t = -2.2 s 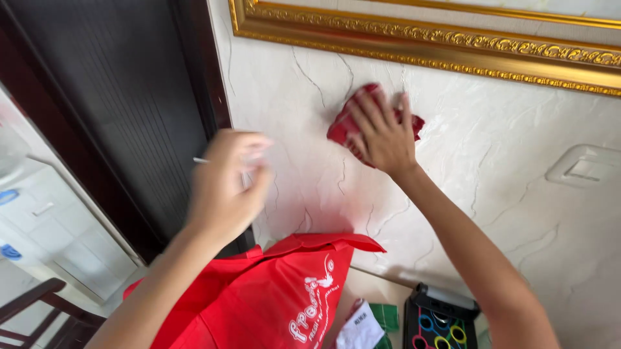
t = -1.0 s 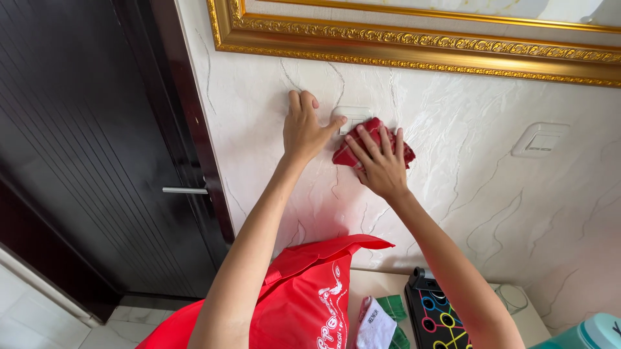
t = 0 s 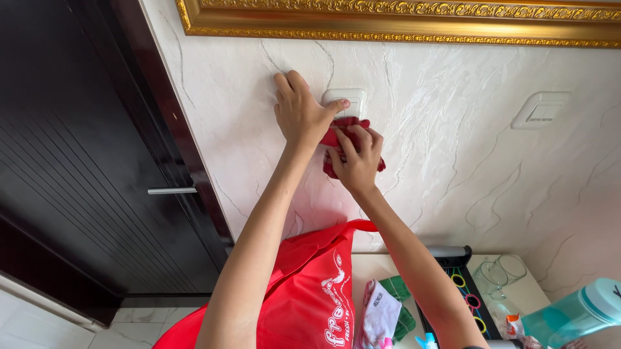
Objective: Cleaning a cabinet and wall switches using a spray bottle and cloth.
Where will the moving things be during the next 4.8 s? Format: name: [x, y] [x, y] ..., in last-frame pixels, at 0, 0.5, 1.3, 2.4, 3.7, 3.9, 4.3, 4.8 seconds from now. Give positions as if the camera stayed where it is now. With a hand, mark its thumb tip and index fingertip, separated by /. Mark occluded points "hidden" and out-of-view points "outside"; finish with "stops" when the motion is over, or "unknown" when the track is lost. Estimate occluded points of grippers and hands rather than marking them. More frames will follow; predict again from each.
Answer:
dark red plaid cloth: [349, 143] [380, 112] [382, 104] [588, 112] [608, 125] [617, 116] [590, 112] [570, 116]
left hand: [352, 103]/[303, 88] [346, 103]/[303, 88] [338, 100]/[301, 88] [498, 147]/[508, 123] [513, 122]/[568, 105] [510, 125]/[562, 107] [489, 113]/[508, 98] [487, 120]/[506, 105]
right hand: [335, 147]/[341, 130] [367, 118]/[372, 100] [366, 121]/[358, 100] [577, 108]/[605, 92] [583, 136]/[574, 127] [585, 129]/[589, 114] [566, 122]/[577, 102] [544, 126]/[558, 104]

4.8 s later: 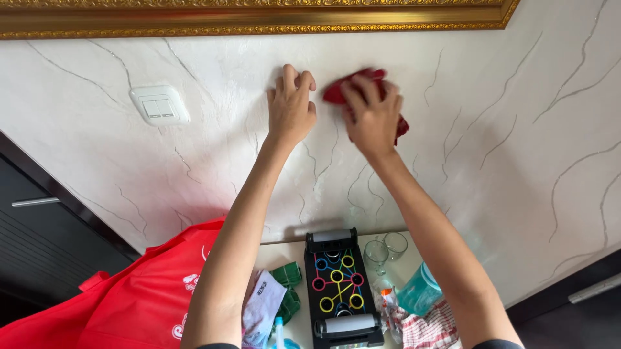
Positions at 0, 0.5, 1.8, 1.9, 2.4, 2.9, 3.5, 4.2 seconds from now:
dark red plaid cloth: [363, 97] [371, 130] [367, 100] [358, 103] [360, 101] [347, 230] [384, 335] outside
blue spray bottle: [280, 337] [280, 337] [280, 337] [280, 337] [280, 337] [280, 337] [280, 337] outside
left hand: [303, 105]/[310, 90] [341, 115]/[365, 95] [330, 91]/[338, 81] [330, 89]/[337, 80] [324, 83]/[338, 64] [357, 123]/[372, 110] [322, 236]/[321, 228] outside/[276, 348]
right hand: [347, 109]/[347, 86] [360, 134]/[368, 116] [359, 100]/[376, 81] [346, 107]/[358, 84] [348, 106]/[358, 83] [360, 208]/[346, 205] [390, 319]/[371, 315] outside

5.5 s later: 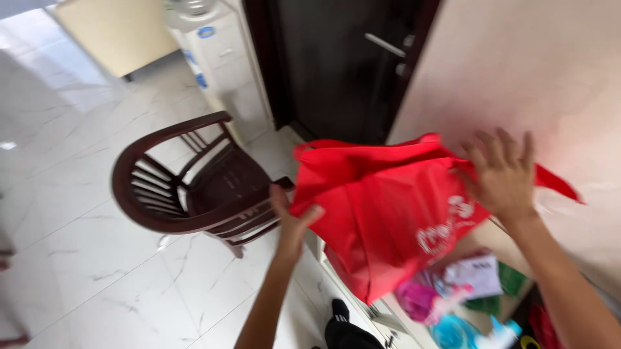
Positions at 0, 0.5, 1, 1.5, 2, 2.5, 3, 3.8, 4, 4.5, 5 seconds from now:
dark red plaid cloth: [545, 328] [545, 328] [545, 328] [545, 328] [545, 328] [545, 328] [545, 328] [545, 328] [545, 328] [575, 332] [558, 326]
red tote bag: [393, 213] [391, 167] [293, 109] [230, 147] [234, 191] [237, 193] [220, 187] [239, 182] stops
pale lavender cloth: [474, 276] [474, 276] [474, 276] [474, 276] [474, 276] [474, 276] [474, 276] [474, 276] [461, 273] [472, 277] [446, 223]
green checked cloth: [505, 286] [505, 286] [505, 286] [505, 286] [505, 286] [505, 286] [505, 286] [505, 286] [505, 286] [495, 291] [470, 232]
left hand: [324, 208]/[283, 185] [291, 142]/[296, 146] [121, 70]/[126, 63] [153, 131]/[154, 120] [179, 159]/[184, 155] [181, 159]/[183, 157] [209, 177]/[210, 168] [408, 251]/[414, 235] [466, 271]/[454, 245] [470, 282]/[472, 272] [445, 231]/[452, 222]

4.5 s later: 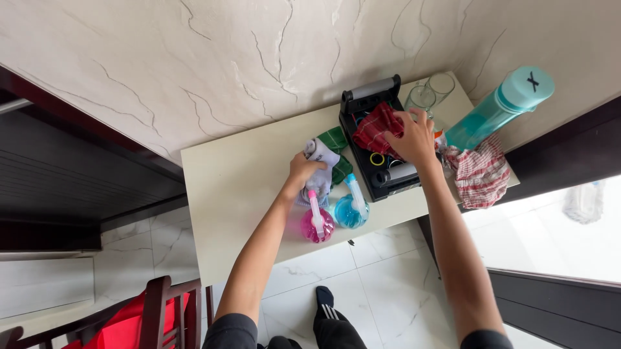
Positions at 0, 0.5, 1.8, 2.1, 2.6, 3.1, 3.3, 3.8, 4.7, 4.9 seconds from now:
pale lavender cloth: [319, 167] [256, 174] outside outside outside outside outside stops
green checked cloth: [338, 153] [280, 151] outside outside outside outside outside stops
teal water bottle: [499, 109] [499, 109] [499, 109] [499, 109] [499, 109] [499, 109] [499, 109] [499, 109] [484, 115] [485, 108]
left hand: [324, 168]/[318, 160] [267, 173]/[264, 159] outside outside outside outside outside outside/[357, 339] [457, 210]/[455, 204] [465, 204]/[461, 198]
right hand: [387, 136]/[396, 116] [368, 146]/[375, 127] outside outside outside outside outside [372, 332]/[349, 291] [466, 131]/[503, 115] [464, 117]/[491, 100]

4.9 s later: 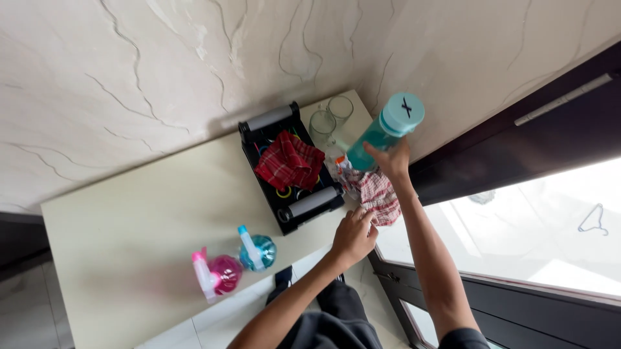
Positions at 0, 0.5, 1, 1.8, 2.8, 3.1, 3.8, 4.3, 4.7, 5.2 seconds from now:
red and white checked towel: [376, 197] [376, 197] [386, 203] outside outside outside outside outside outside outside
crumpled plastic wrapper: [339, 164] [339, 164] [353, 168] [271, 346] outside outside [513, 342] [490, 315] [473, 294] [473, 294]
teal water bottle: [385, 133] [372, 123] stops
left hand: [375, 229]/[371, 222] [379, 226]/[375, 218] [365, 276]/[363, 273] outside outside outside outside outside outside outside
right hand: [366, 144]/[389, 126] [354, 181]/[366, 146] [361, 182]/[359, 165] outside outside outside outside outside outside outside

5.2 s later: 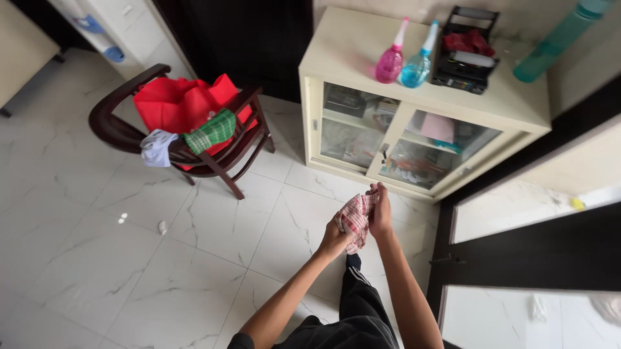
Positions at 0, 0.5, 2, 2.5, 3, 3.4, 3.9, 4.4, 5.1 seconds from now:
red and white checked towel: [356, 219] [304, 160] [92, 106] hidden hidden hidden hidden hidden hidden
black push-up board: [465, 52] [465, 52] [465, 52] [465, 52] [465, 52] [470, 58] [456, 71] [460, 74] [460, 74]
left hand: [360, 234]/[355, 212] [293, 161]/[286, 155] [183, 74]/[176, 65] outside outside/[428, 1] [447, 42]/[451, 24] [423, 43]/[434, 40] [408, 20]/[409, 21] [403, 48]/[391, 37]
right hand: [381, 187]/[370, 190] [309, 151]/[305, 153] [215, 87]/[212, 96] [327, 20]/outside [494, 78]/[501, 89] [474, 78]/[497, 92] [483, 89]/[501, 92] [473, 32]/[476, 25] [462, 57]/[468, 36]

